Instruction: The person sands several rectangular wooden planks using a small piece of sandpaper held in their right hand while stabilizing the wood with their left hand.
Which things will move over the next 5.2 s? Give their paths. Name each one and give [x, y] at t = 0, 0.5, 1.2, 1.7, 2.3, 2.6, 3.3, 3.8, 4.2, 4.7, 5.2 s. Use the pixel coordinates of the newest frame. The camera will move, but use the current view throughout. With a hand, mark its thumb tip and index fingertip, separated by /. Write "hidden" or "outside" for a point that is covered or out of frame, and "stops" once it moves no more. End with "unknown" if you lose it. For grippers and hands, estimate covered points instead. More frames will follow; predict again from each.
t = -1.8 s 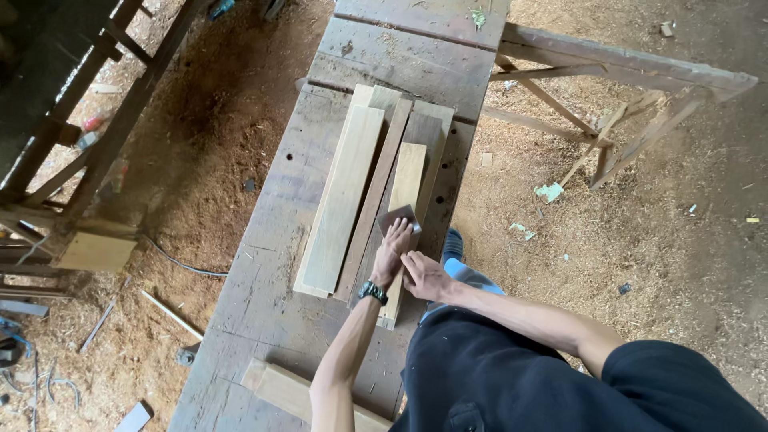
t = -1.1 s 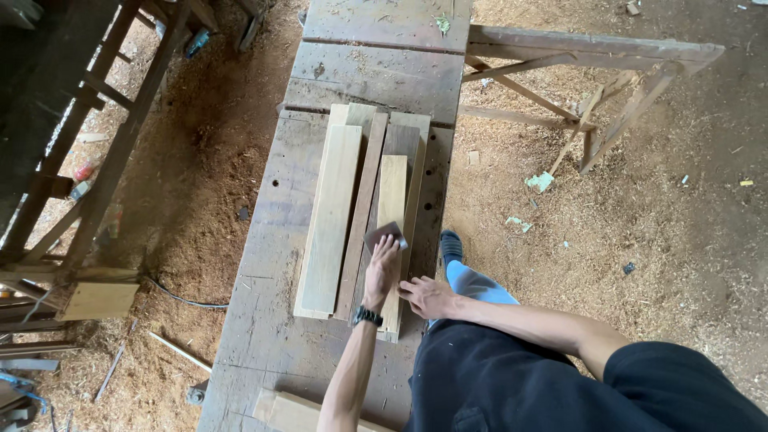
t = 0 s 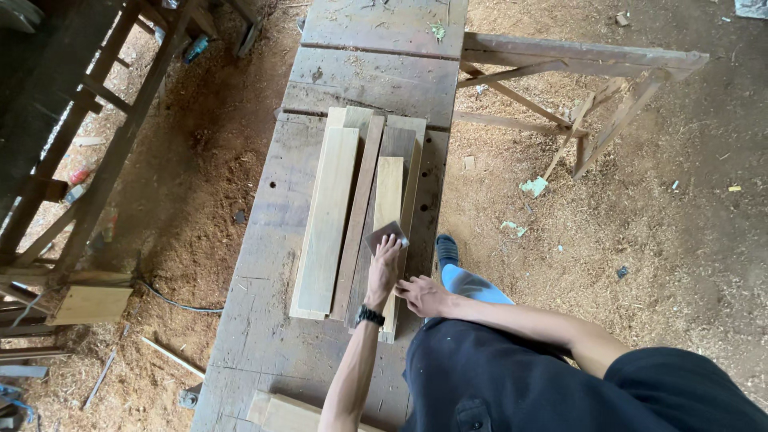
small dark brown sandpaper piece: [386, 239] [384, 213] [390, 222] [380, 268] [376, 271] [376, 252] [368, 262] [373, 278] [369, 251] [367, 276] [370, 262]
left hand: [394, 252]/[398, 240] [394, 225]/[399, 212] [399, 232]/[402, 222] [391, 285]/[392, 265] [387, 286]/[386, 270] [386, 275]/[389, 250] [378, 285]/[378, 259] [378, 299]/[384, 276] [378, 270]/[380, 246] [383, 291]/[377, 274] [380, 280]/[381, 261]

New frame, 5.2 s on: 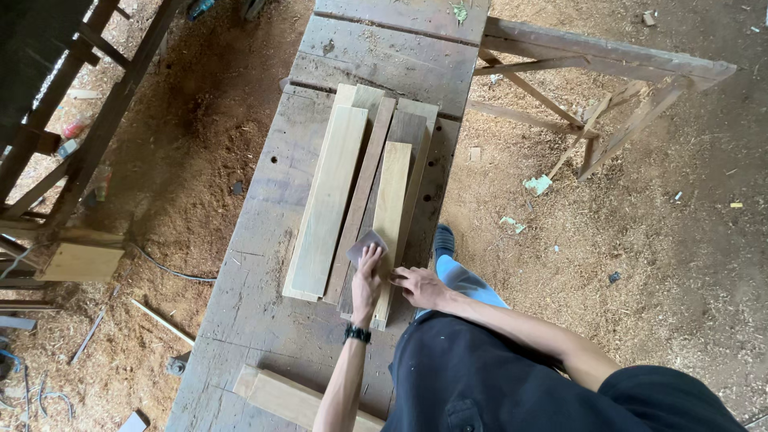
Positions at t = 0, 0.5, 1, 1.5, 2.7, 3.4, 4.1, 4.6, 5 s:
small dark brown sandpaper piece: [367, 248] [376, 244] [378, 264] [392, 235] [409, 203] [402, 219] [426, 201] [424, 219] [419, 223]
narrow pale yellow wooden plank: [385, 233] [393, 238] [393, 238] [393, 238] [413, 248] [403, 242] [411, 241] [413, 240] [409, 246]
left hand: [376, 267]/[378, 248] [394, 258]/[387, 242] [394, 278]/[387, 260] [405, 259]/[391, 252] [413, 283]/[399, 263] [411, 259]/[388, 265] [417, 257]/[390, 267] stops
right hand: [404, 292]/[391, 282] [409, 252]/[378, 240] [396, 270]/[374, 266] [413, 235]/[387, 236] [428, 194]/[406, 206] [416, 207]/[406, 223] [433, 186]/[427, 204] [435, 207]/[428, 222] [431, 209]/[423, 224]

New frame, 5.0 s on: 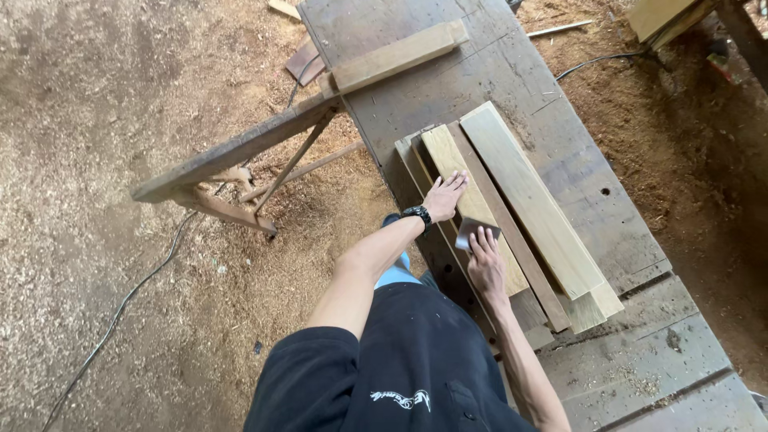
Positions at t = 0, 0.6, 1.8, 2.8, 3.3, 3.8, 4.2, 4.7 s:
small dark brown sandpaper piece: [478, 235] [476, 232] [485, 260] [487, 274] [475, 216] [470, 198] [472, 199] [462, 193]
narrow pale yellow wooden plank: [474, 210] [474, 207] [453, 218] [459, 225] [474, 200] [477, 187] stops
left hand: [451, 207]/[467, 178] [449, 203]/[465, 176] [433, 212]/[462, 192] [436, 214]/[461, 197] [450, 189]/[476, 174] [455, 180]/[488, 170] [472, 175]/[481, 175] [474, 172]/[484, 173]
right hand: [477, 254]/[473, 237] [475, 249]/[470, 231] [474, 266]/[484, 256] [469, 278]/[489, 275] [456, 218]/[478, 219] [449, 197]/[475, 203] [452, 198]/[475, 203] [439, 194]/[465, 193]

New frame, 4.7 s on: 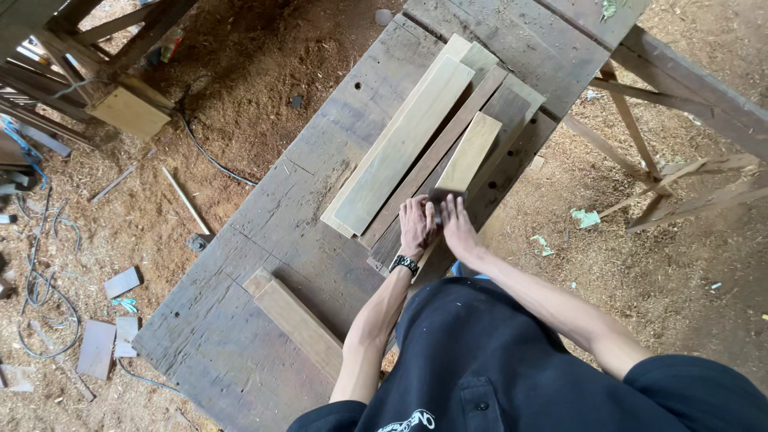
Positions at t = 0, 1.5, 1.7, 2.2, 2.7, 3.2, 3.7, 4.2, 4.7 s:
small dark brown sandpaper piece: [445, 205] [444, 207] [457, 173] [464, 169] [469, 168] [461, 167] [451, 179] [459, 163] [459, 145]
narrow pale yellow wooden plank: [442, 194] [448, 199] [448, 199] [458, 188] [454, 186] stops
right hand: [456, 225]/[445, 203] [454, 226]/[449, 205] [464, 195]/[461, 171] [472, 183]/[469, 163] [476, 184]/[473, 162] [472, 182]/[463, 161] [462, 195]/[454, 173] [467, 181]/[463, 157] [467, 166]/[462, 142]

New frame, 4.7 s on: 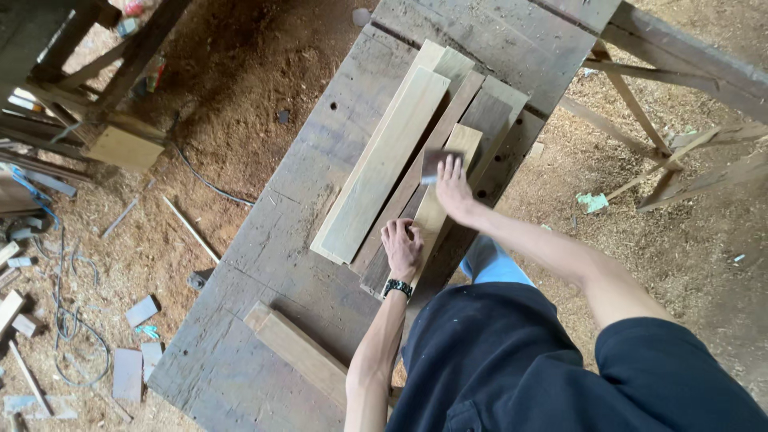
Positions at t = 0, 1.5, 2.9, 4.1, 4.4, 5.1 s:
small dark brown sandpaper piece: [442, 166] [446, 153] [444, 163] [464, 135] [455, 172] [460, 142]
left hand: [414, 229]/[410, 223] [417, 232]/[410, 224] [419, 232]/[415, 226] [429, 231]/[424, 224] [429, 226]/[424, 220] [438, 224]/[423, 208]
right hand: [451, 186]/[444, 162] [452, 170]/[451, 146] [452, 180]/[447, 158] [475, 151]/[464, 129] [473, 183]/[454, 166] [465, 152]/[461, 134]

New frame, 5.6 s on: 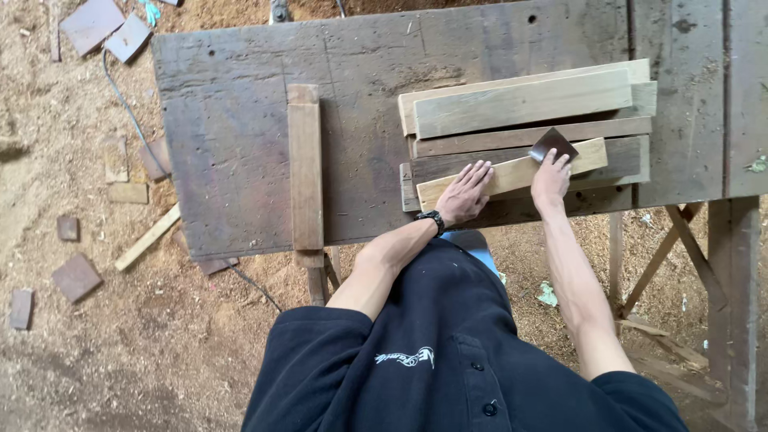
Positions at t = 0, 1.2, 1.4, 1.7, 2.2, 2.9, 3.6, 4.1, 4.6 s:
small dark brown sandpaper piece: [553, 149] [595, 148] [595, 139] [605, 133] [605, 122] [625, 150] [618, 169] [637, 176] [618, 156]
narrow pale yellow wooden plank: [512, 175] [554, 170] [555, 161] [551, 154] [533, 138] [542, 163] [551, 171] [553, 177] [540, 173]
left hand: [487, 196]/[491, 167] [528, 196]/[528, 160] [526, 186]/[531, 153] [525, 178]/[532, 146] [509, 158]/[516, 129] [511, 184]/[517, 154] [513, 197]/[517, 154] [519, 201]/[522, 159] [509, 196]/[509, 152]
right hand: [544, 164]/[554, 145] [590, 163]/[594, 140] [592, 160]/[584, 139] [596, 152]/[592, 143] [585, 133]/[580, 127] [600, 148]/[601, 145] [600, 160]/[600, 158] [615, 166]/[610, 168] [600, 158]/[599, 156]

